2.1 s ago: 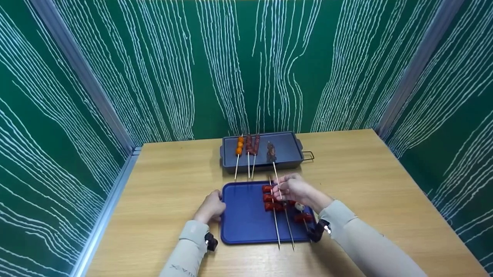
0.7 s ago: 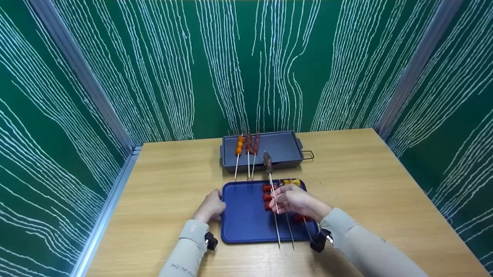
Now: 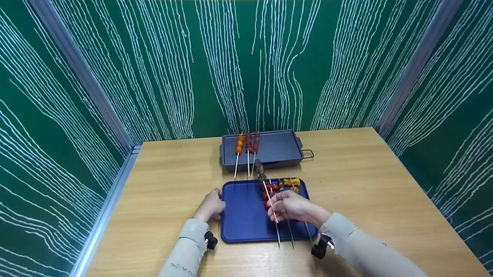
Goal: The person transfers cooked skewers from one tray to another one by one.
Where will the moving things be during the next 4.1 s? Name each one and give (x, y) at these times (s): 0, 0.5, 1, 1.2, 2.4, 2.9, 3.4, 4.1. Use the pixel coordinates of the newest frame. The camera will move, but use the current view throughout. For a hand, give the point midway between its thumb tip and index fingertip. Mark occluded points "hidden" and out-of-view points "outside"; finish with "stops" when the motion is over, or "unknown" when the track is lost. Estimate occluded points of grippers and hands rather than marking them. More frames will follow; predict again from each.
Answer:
dark brown meat skewer: (263, 179) (263, 184) (262, 192) (261, 193) (259, 197) stops
right hand: (279, 206) (279, 214) (279, 220) (276, 222) (270, 224) (273, 225) (274, 224) (274, 197)

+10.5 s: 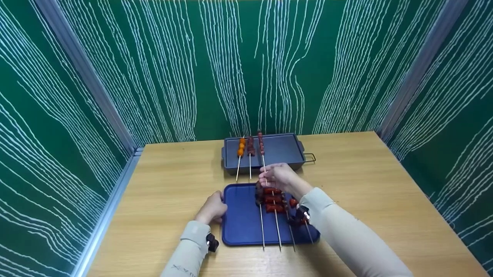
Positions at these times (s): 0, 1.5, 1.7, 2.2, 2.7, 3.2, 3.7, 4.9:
thin reddish meat skewer: (263, 154) (266, 167) (266, 169) (265, 179) (263, 185) (262, 192) (259, 199) (254, 206)
right hand: (271, 171) (275, 189) (275, 193) (273, 200) (272, 207) (271, 214) (268, 222) (262, 229)

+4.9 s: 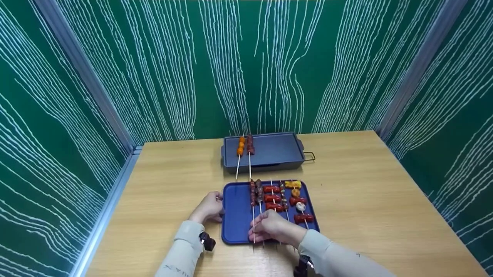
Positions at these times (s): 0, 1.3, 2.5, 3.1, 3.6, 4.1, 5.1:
right hand: (261, 228) (262, 228) (268, 216) (269, 198) (269, 188) (268, 178) (266, 166)

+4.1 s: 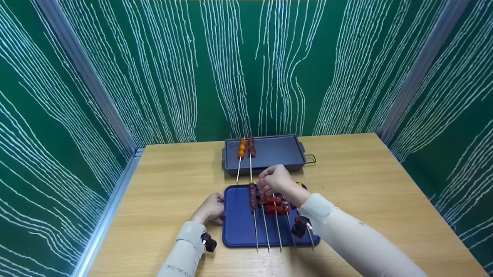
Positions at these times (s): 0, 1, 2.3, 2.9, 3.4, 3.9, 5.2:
right hand: (269, 180) (267, 169) (262, 168) (262, 168) (263, 167) (264, 168) (264, 171)

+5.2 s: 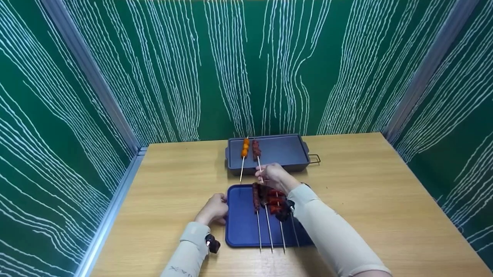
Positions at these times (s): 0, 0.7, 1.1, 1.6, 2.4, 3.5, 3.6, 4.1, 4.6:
chunky red meat skewer: (257, 158) (258, 159) (262, 155) (259, 154) (256, 157) (256, 163) (256, 164) (256, 169) (256, 175)
right hand: (268, 170) (269, 172) (271, 172) (269, 172) (267, 177) (266, 185) (266, 186) (266, 191) (266, 198)

